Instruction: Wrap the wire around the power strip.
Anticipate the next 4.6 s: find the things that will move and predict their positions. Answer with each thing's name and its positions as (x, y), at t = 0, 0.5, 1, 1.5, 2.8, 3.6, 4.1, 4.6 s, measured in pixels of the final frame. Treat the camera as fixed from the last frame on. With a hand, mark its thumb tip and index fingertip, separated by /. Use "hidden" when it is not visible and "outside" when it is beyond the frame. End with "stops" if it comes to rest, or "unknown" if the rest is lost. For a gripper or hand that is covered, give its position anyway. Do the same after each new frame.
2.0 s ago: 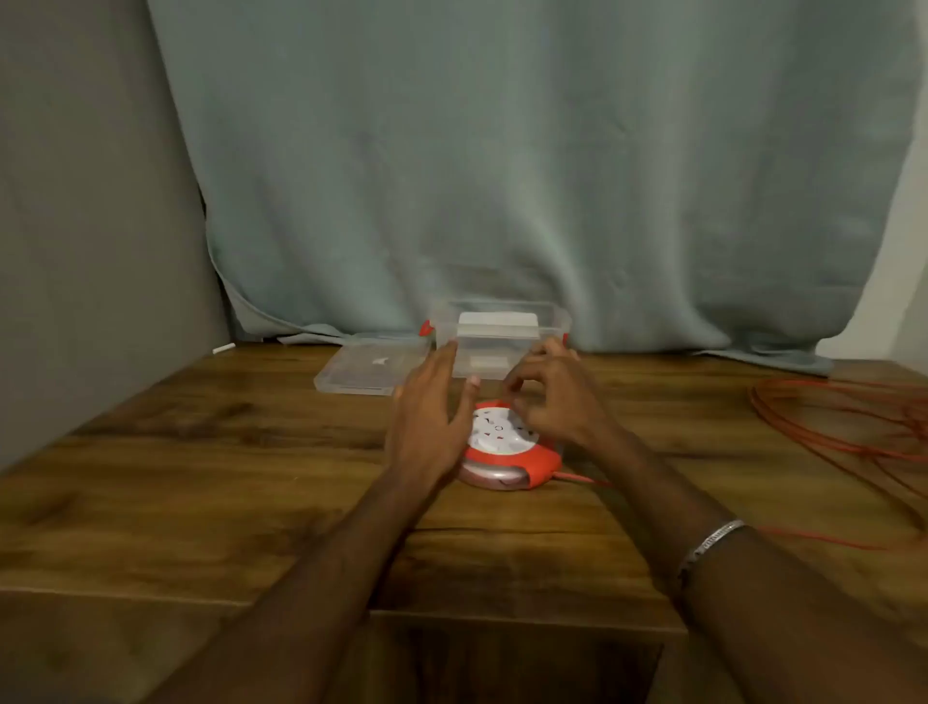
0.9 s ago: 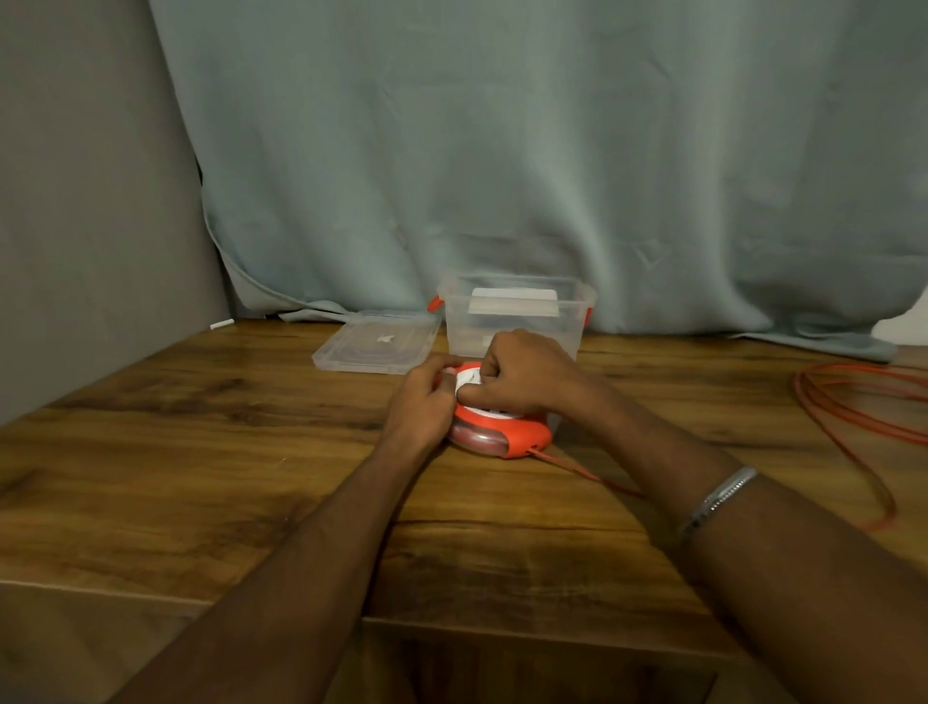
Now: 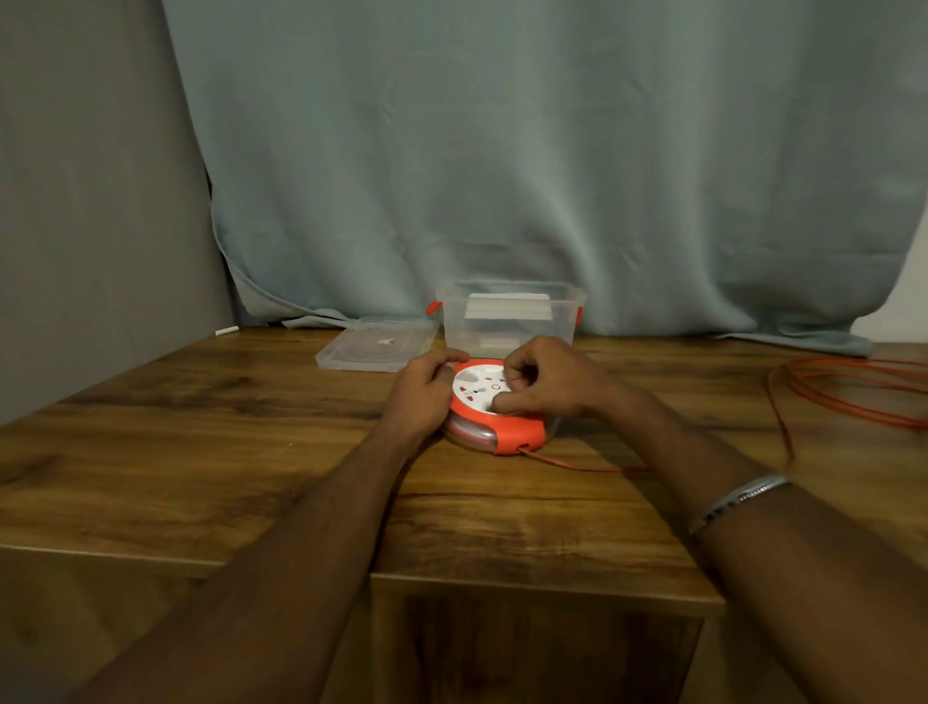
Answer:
right hand: (494, 403)/(526, 398) (511, 392)/(499, 374) (525, 407)/(519, 362) (486, 401)/(532, 396) (484, 398)/(533, 398) (532, 407)/(507, 356) (512, 406)/(516, 350) (500, 415)/(519, 389)

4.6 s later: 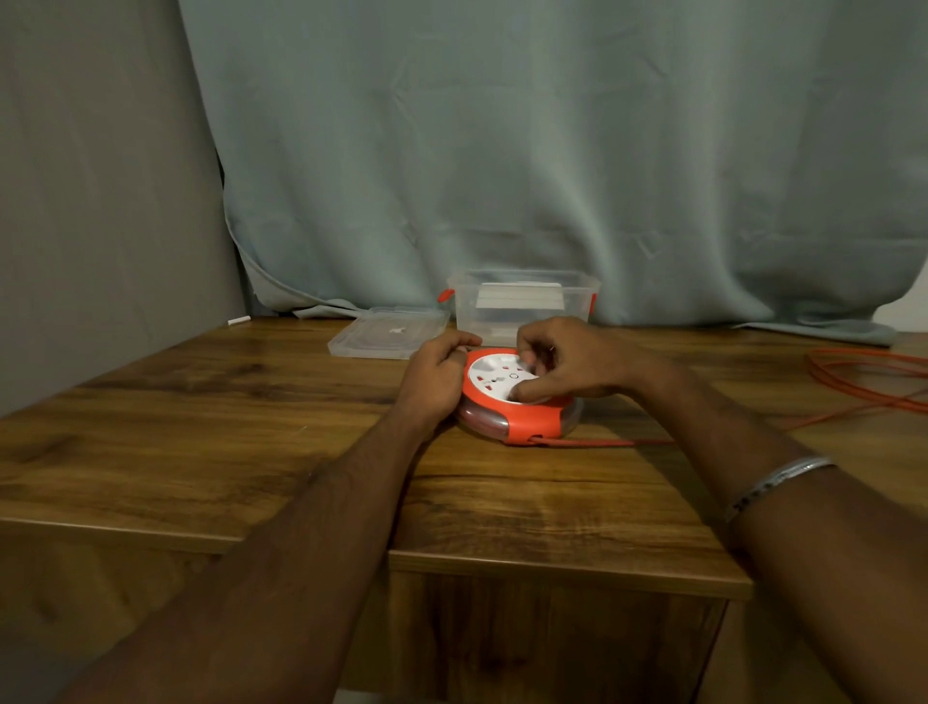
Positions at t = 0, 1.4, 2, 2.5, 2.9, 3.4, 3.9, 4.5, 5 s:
left hand: (458, 349)/(479, 343) (457, 347)/(472, 324) (457, 348)/(472, 326) (462, 349)/(476, 325) (458, 347)/(471, 323) (455, 345)/(468, 321) (461, 348)/(474, 326) stops
right hand: (515, 397)/(534, 372) (531, 393)/(513, 340) (497, 387)/(548, 381) (555, 389)/(511, 354) (533, 396)/(532, 349) (502, 386)/(546, 374) (552, 388)/(510, 343) (537, 399)/(533, 334) (512, 395)/(526, 343)

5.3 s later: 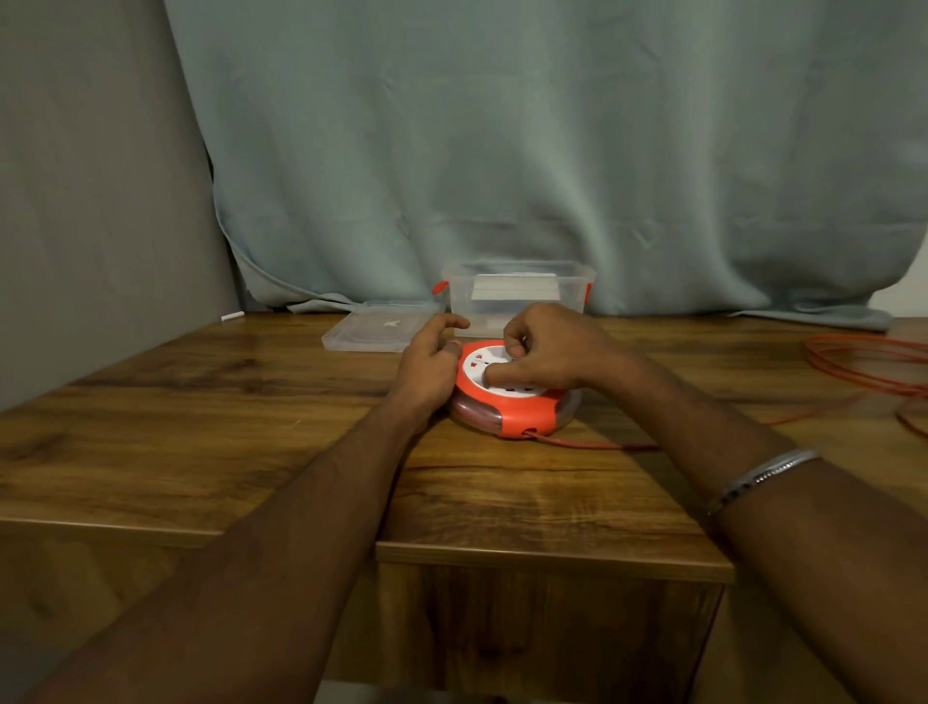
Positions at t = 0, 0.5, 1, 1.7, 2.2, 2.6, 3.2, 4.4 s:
right hand: (486, 373)/(526, 363) (541, 384)/(506, 335) (528, 396)/(527, 335) (533, 371)/(507, 338) (542, 384)/(498, 313) (514, 392)/(510, 346) (551, 380)/(494, 324) (497, 384)/(541, 376)

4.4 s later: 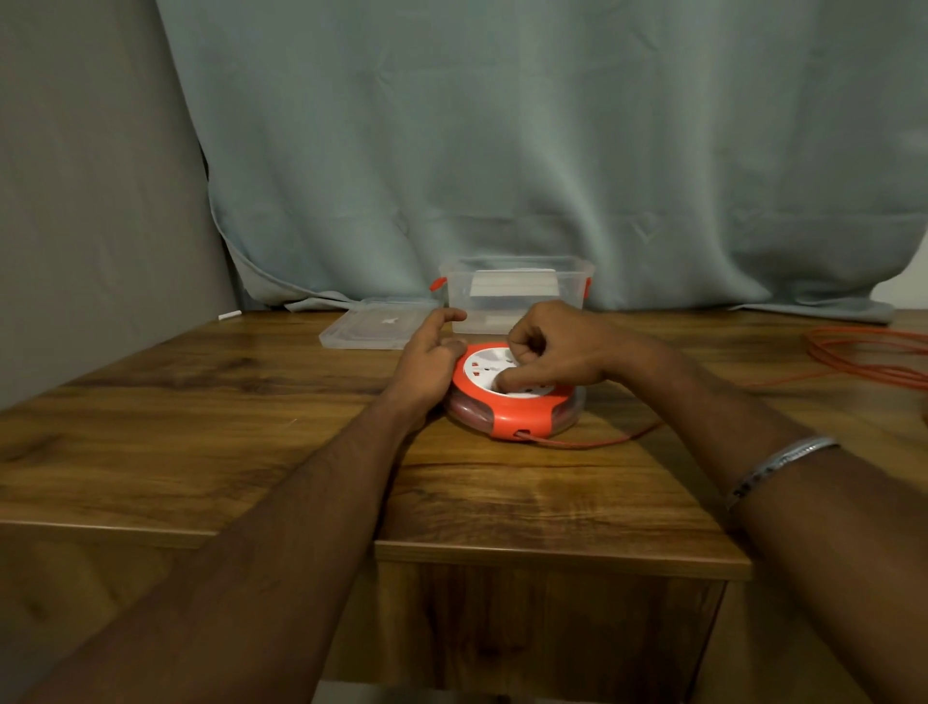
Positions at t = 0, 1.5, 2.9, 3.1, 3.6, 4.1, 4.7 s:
right hand: (495, 380)/(540, 372) (489, 377)/(536, 374) (494, 381)/(542, 370) (511, 368)/(526, 359) (558, 376)/(511, 352) (547, 386)/(518, 322) (515, 390)/(527, 353)

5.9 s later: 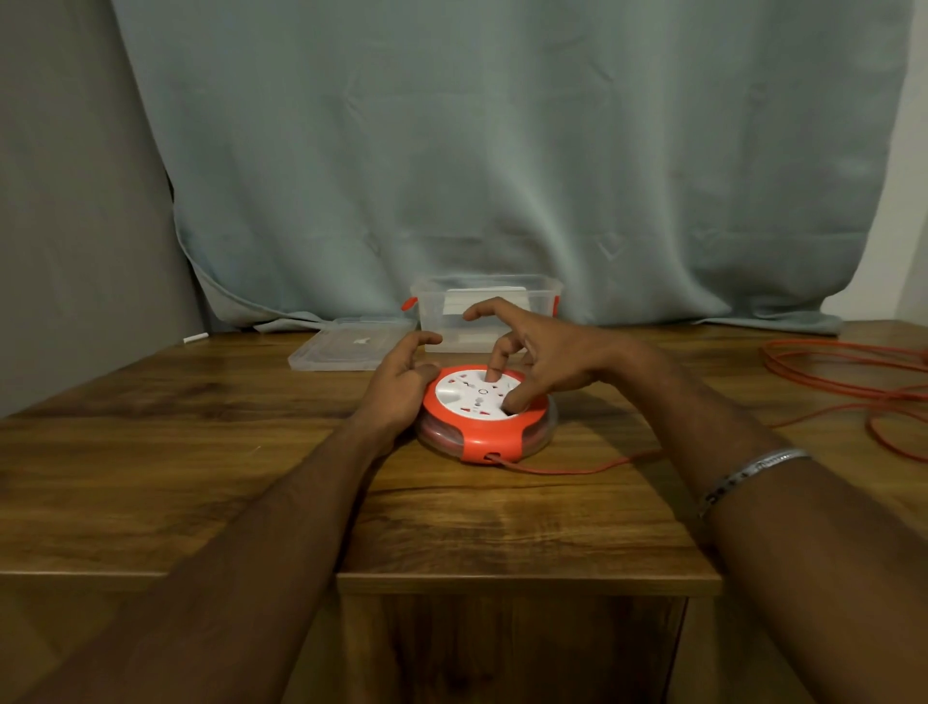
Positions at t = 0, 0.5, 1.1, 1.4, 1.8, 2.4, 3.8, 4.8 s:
left hand: (430, 362)/(439, 338) (431, 361)/(443, 338) (432, 362)/(441, 338) (431, 361)/(441, 337) (430, 362)/(441, 338) (431, 362)/(441, 340) (431, 362)/(444, 344) (434, 364)/(460, 362)
right hand: (508, 409)/(466, 321) (479, 410)/(496, 392) (485, 385)/(493, 375) (523, 400)/(480, 361) (491, 409)/(480, 359) (490, 378)/(490, 365) (472, 410)/(494, 383) (514, 407)/(461, 316)

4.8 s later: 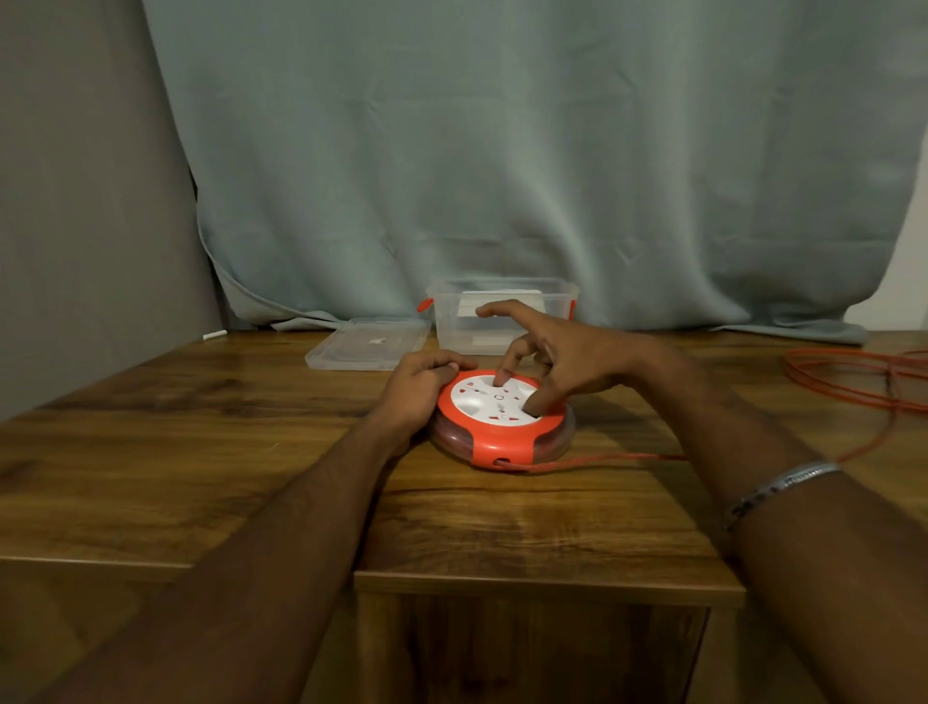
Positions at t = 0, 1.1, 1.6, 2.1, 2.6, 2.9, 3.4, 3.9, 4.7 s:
left hand: (451, 366)/(477, 365) (454, 365)/(472, 358) (453, 364)/(468, 344) (451, 365)/(465, 343) (451, 370)/(471, 360) stops
right hand: (531, 411)/(479, 318) (541, 398)/(497, 373) (534, 414)/(499, 363) (502, 419)/(508, 384) (499, 391)/(498, 380) (539, 401)/(502, 376) (535, 408)/(521, 367) (493, 415)/(522, 393) (494, 395)/(490, 383)

